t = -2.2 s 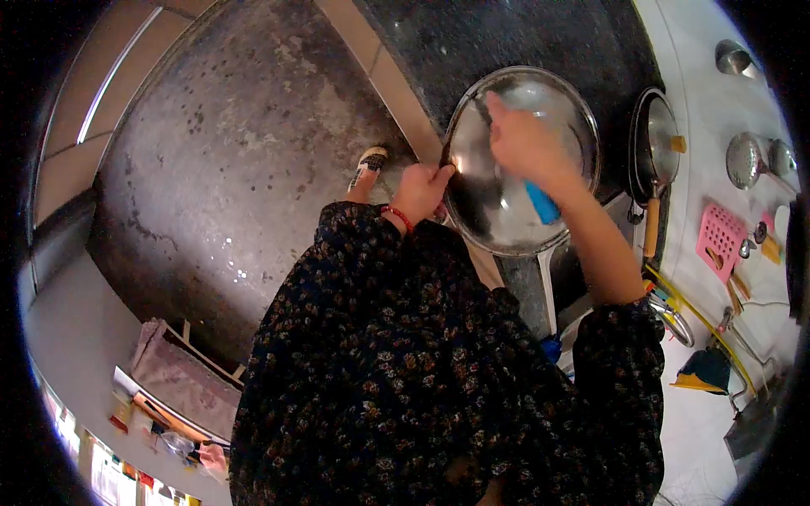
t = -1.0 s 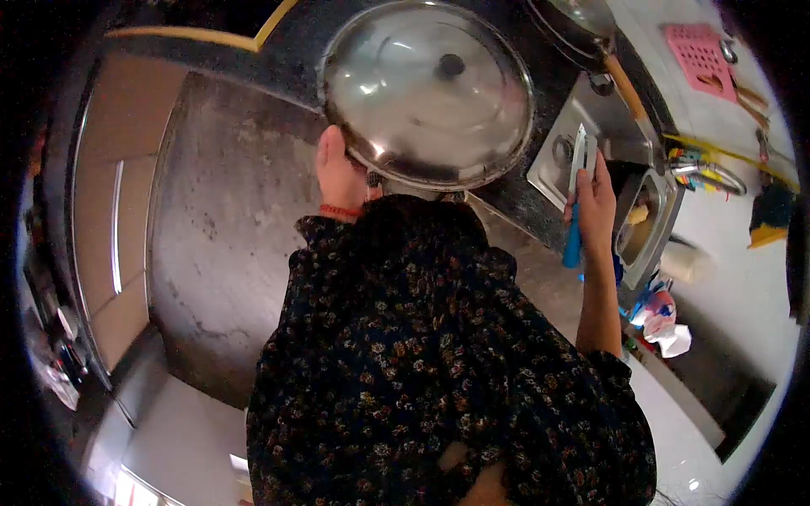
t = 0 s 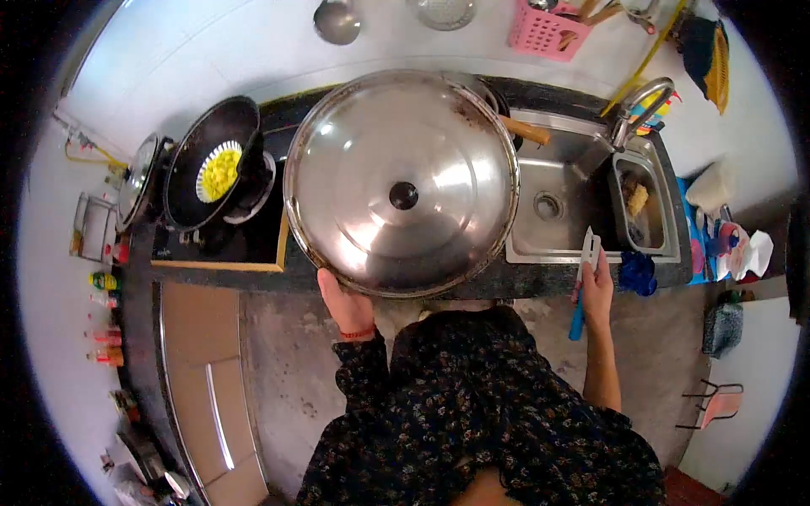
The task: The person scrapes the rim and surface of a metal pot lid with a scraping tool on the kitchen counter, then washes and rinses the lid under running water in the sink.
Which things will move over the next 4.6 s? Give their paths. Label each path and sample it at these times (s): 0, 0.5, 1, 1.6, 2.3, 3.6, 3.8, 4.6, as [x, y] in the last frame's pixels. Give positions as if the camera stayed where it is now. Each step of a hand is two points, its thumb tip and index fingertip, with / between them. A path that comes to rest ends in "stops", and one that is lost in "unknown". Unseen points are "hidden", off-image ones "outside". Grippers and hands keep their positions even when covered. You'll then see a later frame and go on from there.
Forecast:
large metal pot lid: [401, 185] [433, 192] [439, 193] [591, 160] [590, 182] [592, 191] [592, 190] [580, 196]
blue-handled metal scraping tool: [585, 281] [591, 279] [602, 281] [650, 259] hidden [631, 220] [631, 223] [626, 210]
metal faucet lever: hidden hidden hidden [646, 152] [630, 147] [624, 155] stops
left hand: [323, 272]/[329, 250] [336, 262]/[348, 237] [339, 254]/[344, 237] [547, 159]/[538, 162] [576, 146]/[568, 152] [587, 160]/[576, 161] [575, 161]/[570, 161] [553, 173]/[550, 173]
right hand: [587, 265]/[597, 244] [596, 263]/[608, 243] [609, 264]/[623, 247] [646, 248]/[655, 241] [625, 159]/[625, 153] [631, 204]/[627, 206] [631, 208]/[626, 210] [625, 197]/[623, 193]

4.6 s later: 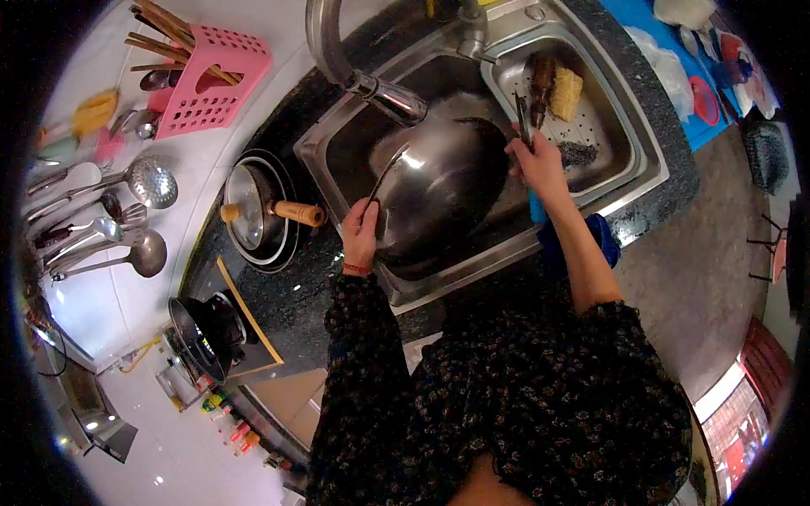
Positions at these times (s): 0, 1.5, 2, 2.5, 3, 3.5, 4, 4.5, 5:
large metal pot lid: [439, 190] [430, 190] [431, 186] [429, 184] [433, 188] [435, 185] [432, 177] [449, 168] [441, 172]
blue-handled metal scraping tool: [529, 158] [586, 114] stops
steel wool scrubber: [577, 153] [435, 97] [433, 104] [435, 104] [406, 131] [373, 164] [449, 106] [393, 160] [432, 126]
left hand: [374, 205]/[378, 199] [378, 156]/[387, 171] [373, 163]/[379, 175] [360, 184]/[368, 193] [371, 176]/[375, 185] [369, 169]/[372, 182] [366, 192]/[373, 203] [375, 157]/[387, 170] [376, 157]/[384, 176]
right hand: [515, 141]/[515, 127] [437, 104]/[444, 75] [418, 111]/[408, 89] [429, 113]/[425, 100] [421, 137]/[411, 124] [392, 161]/[373, 151] [454, 108]/[447, 92] [396, 158]/[394, 147] [432, 124]/[436, 110]

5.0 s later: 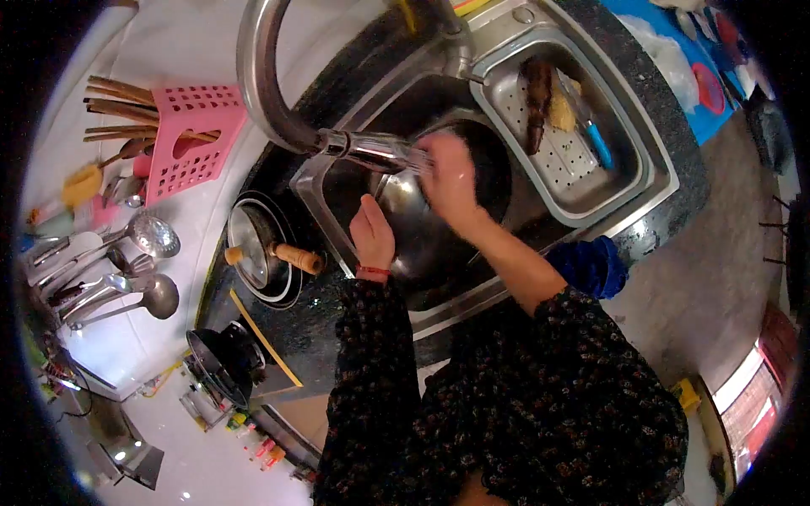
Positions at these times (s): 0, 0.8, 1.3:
left hand: [367, 198]/[379, 214] [362, 204]/[372, 219] [358, 213]/[371, 225]
right hand: [421, 159]/[424, 143] [403, 167]/[402, 159] [387, 183]/[373, 155]

